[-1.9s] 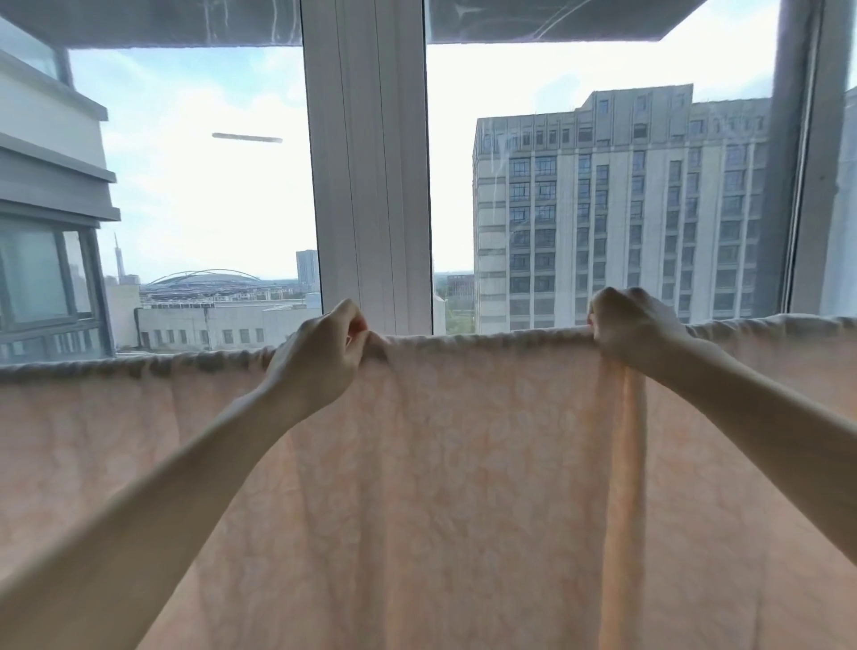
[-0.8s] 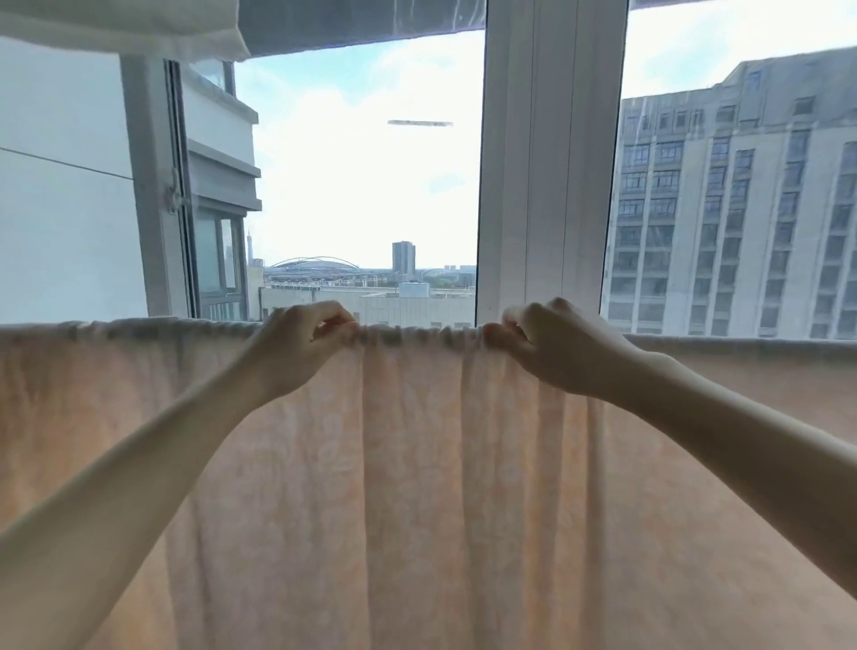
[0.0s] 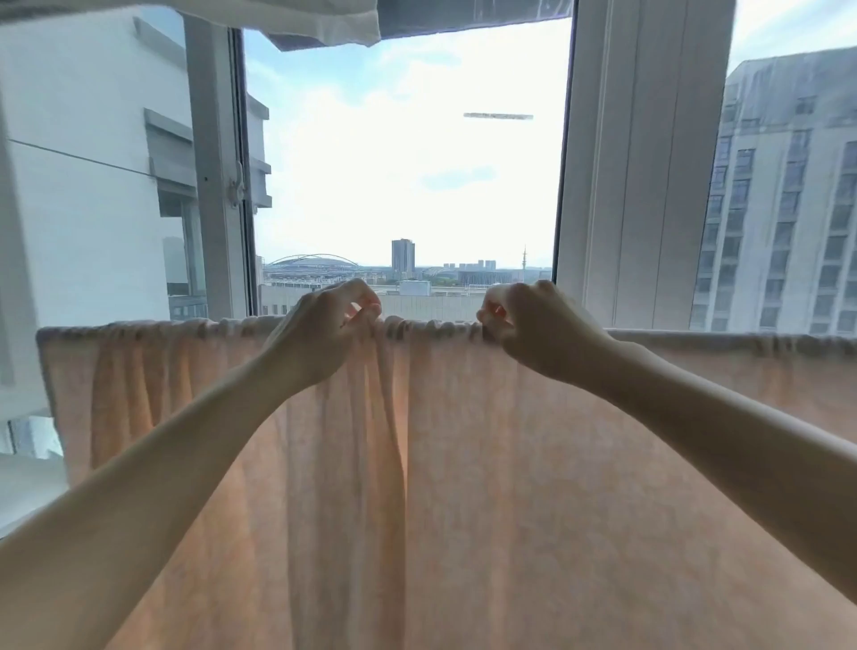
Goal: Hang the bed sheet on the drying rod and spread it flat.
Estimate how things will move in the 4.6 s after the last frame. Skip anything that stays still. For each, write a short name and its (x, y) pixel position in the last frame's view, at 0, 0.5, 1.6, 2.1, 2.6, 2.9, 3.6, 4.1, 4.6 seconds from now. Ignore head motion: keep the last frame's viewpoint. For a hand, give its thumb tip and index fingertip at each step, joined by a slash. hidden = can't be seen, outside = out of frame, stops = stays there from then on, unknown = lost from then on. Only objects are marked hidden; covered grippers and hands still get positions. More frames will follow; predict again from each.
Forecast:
peach patterned bed sheet: (475, 493) (430, 484) (390, 462) (366, 471) (314, 467) (280, 465) (195, 469) (161, 473) (136, 483)
left hand: (377, 305)/(377, 309) (333, 314)/(339, 318) (267, 291)/(274, 299) (220, 327)/(235, 321) (164, 325)/(169, 320) (86, 339)/(67, 321) (82, 355)/(91, 352) (64, 340)/(66, 335) outside
right hand: (482, 308)/(494, 325) (413, 309)/(420, 319) (330, 300)/(334, 311) (313, 299)/(318, 314) (230, 322)/(265, 338) (224, 310)/(236, 331) (144, 314)/(153, 335) (94, 316)/(121, 339) (52, 328)/(71, 339)

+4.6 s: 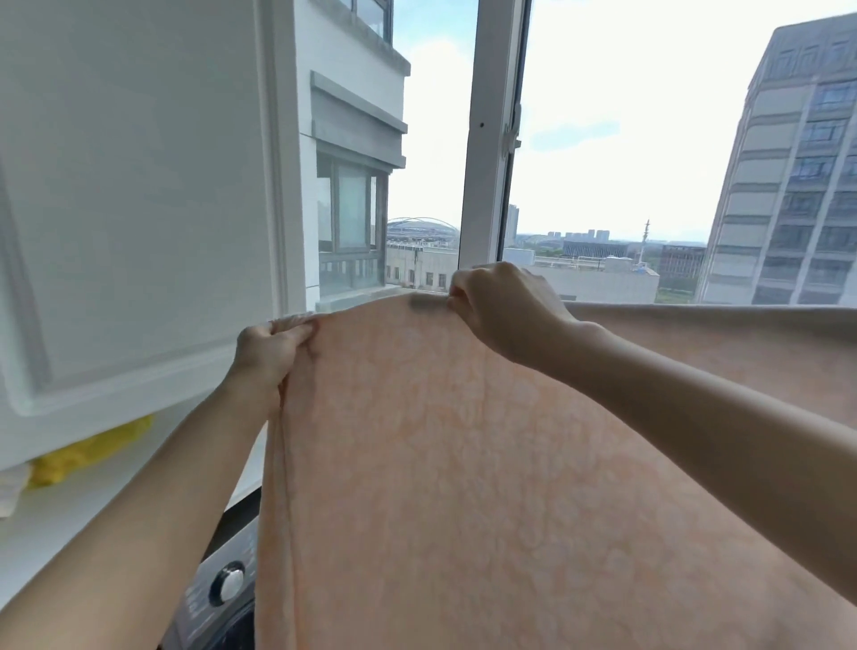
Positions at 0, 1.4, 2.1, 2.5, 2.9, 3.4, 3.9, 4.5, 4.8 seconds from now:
peach patterned bed sheet: (536, 482) (535, 499) (604, 497) (646, 486) (646, 484) (620, 476) (638, 495) (669, 495) (673, 492)
left hand: (320, 324)/(318, 325) (328, 447)/(324, 446) (411, 289)/(410, 294) (472, 276)/(476, 279) (438, 283)/(443, 307) (397, 285)/(403, 293) (449, 289)/(462, 281) (520, 306)/(510, 297) (517, 323)/(506, 301)
right hand: (452, 291)/(466, 305) (464, 290)/(472, 312) (513, 281)/(510, 293) (598, 271)/(590, 287) (592, 278)/(584, 290) (576, 267)/(567, 281) (575, 279)/(565, 293) (615, 298)/(618, 305) (622, 288)/(625, 301)

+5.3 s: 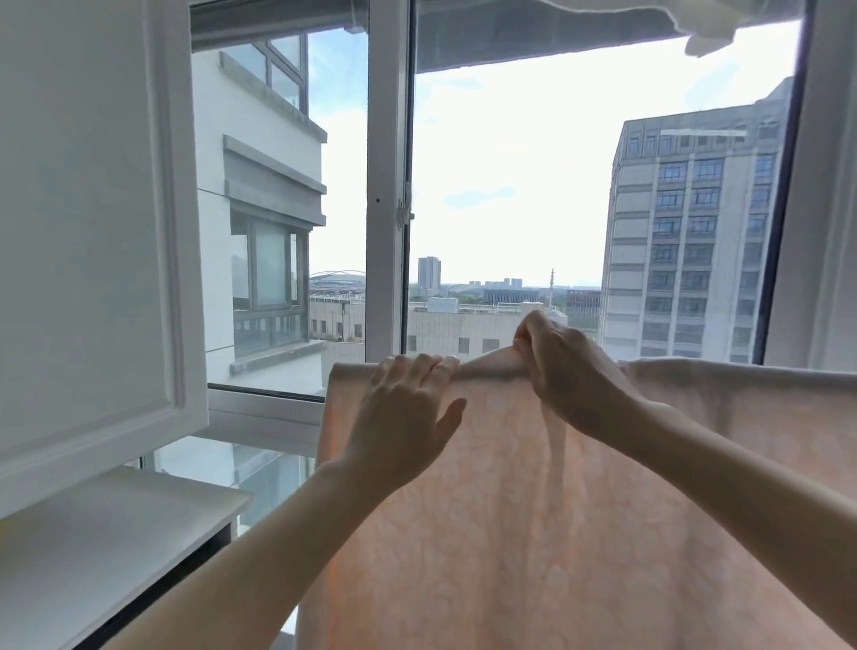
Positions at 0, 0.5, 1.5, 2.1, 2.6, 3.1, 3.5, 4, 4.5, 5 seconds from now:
peach patterned bed sheet: (562, 516) (566, 510) (586, 537) (603, 527) (649, 523) (688, 517) (701, 533) (718, 534) (727, 527) (738, 536)
left hand: (461, 396)/(447, 362) (475, 406)/(457, 365) (464, 395)/(447, 362) (477, 400)/(460, 360) (544, 408)/(520, 364) (595, 391)/(565, 371) (597, 397)/(565, 364) (587, 389)/(551, 367) (596, 386)/(558, 367) (593, 392)/(560, 365)
right hand: (522, 338)/(522, 353) (518, 359)/(541, 369) (540, 373)/(545, 372) (572, 351)/(573, 333) (612, 337)/(608, 345) (647, 353)/(631, 351) (634, 346)/(628, 348) (692, 322)/(686, 325) (744, 366)/(741, 351) (770, 354)/(782, 360)

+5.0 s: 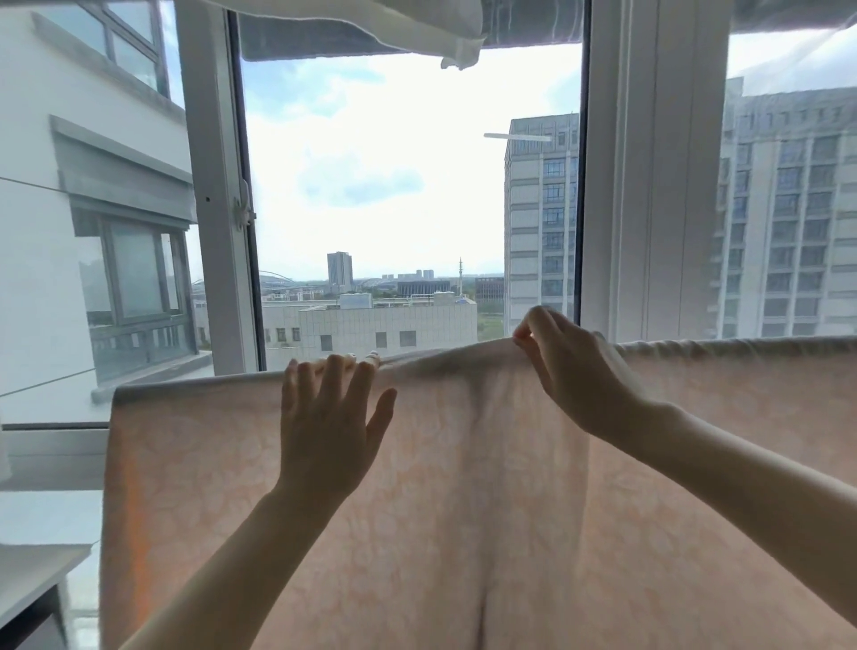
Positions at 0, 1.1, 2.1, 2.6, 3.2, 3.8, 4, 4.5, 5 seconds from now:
peach patterned bed sheet: (495, 503) (539, 508) (621, 501) (620, 495) (671, 489) (657, 487) (666, 484) (710, 490) (724, 492)
left hand: (385, 389)/(361, 366) (495, 389)/(462, 349) (577, 380)/(535, 354) (581, 384)/(545, 346) (662, 380)/(627, 344) (647, 385)/(620, 336) (655, 387)/(627, 339) (711, 381)/(667, 344) (698, 379)/(655, 337)
right hand: (519, 339)/(527, 343) (538, 326)/(557, 347) (644, 345)/(632, 340) (687, 318)/(686, 326) (699, 328)/(708, 351) (651, 327)/(665, 348) (677, 309)/(680, 325) (732, 324)/(728, 326) (735, 353)/(723, 337)

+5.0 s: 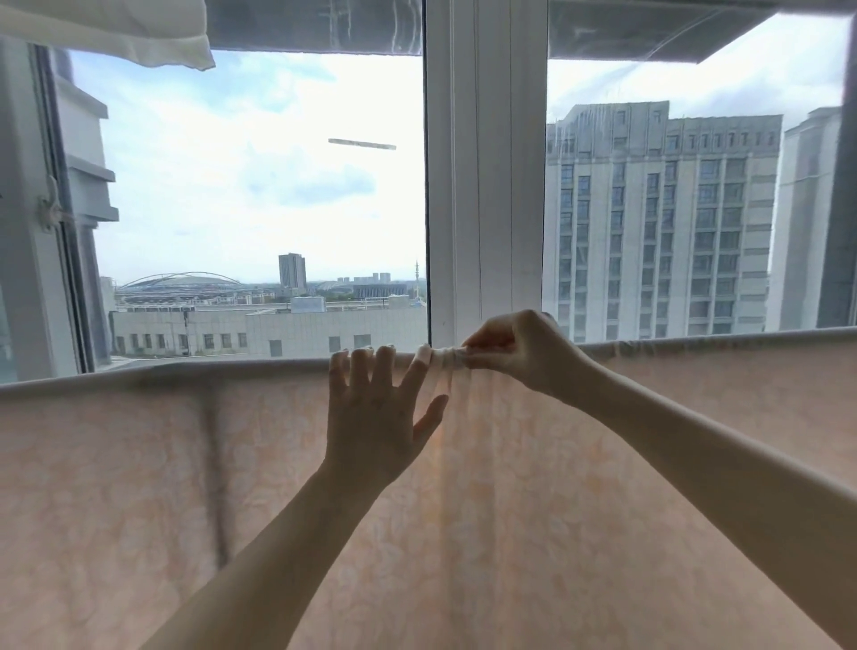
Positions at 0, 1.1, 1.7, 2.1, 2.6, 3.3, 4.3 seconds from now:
peach patterned bed sheet: (442, 503) (455, 496) (502, 496) (521, 486) (540, 477) (584, 479) (607, 477)
left hand: (437, 390)/(409, 349) (444, 386)/(416, 348) (522, 387)/(494, 350) (526, 393)/(498, 347) (524, 383)/(492, 343) (590, 387)/(553, 348) (581, 384)/(542, 345)
right hand: (463, 365)/(461, 349) (554, 331)/(558, 329) (556, 366)/(556, 359) (552, 341)/(567, 363) (581, 319)/(577, 311) (633, 340)/(621, 333) (667, 343)/(658, 336)

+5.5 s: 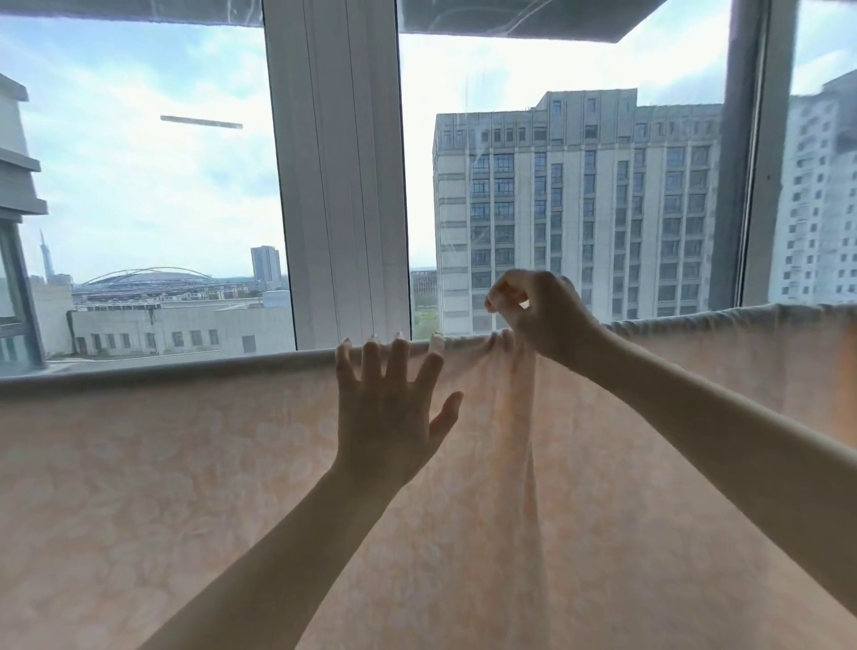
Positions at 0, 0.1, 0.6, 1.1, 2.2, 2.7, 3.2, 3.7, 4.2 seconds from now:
peach patterned bed sheet: (428, 496) (425, 495) (436, 484) (502, 482) (511, 471) (520, 463) (573, 466) (574, 459) (597, 456)
left hand: (450, 389)/(421, 342) (449, 391)/(422, 341) (447, 385)/(424, 336) (519, 373)/(481, 342) (497, 372)/(460, 335) (510, 369)/(471, 337) (591, 363)/(551, 331) (578, 367)/(542, 329) (586, 366)/(554, 323)
right hand: (489, 296)/(487, 304) (467, 317)/(490, 341) (481, 295)/(484, 307) (503, 308)/(501, 318) (564, 321)/(559, 320) (597, 311)/(596, 315) (607, 316)/(605, 321) (595, 310)/(594, 326) (633, 281)/(625, 284)

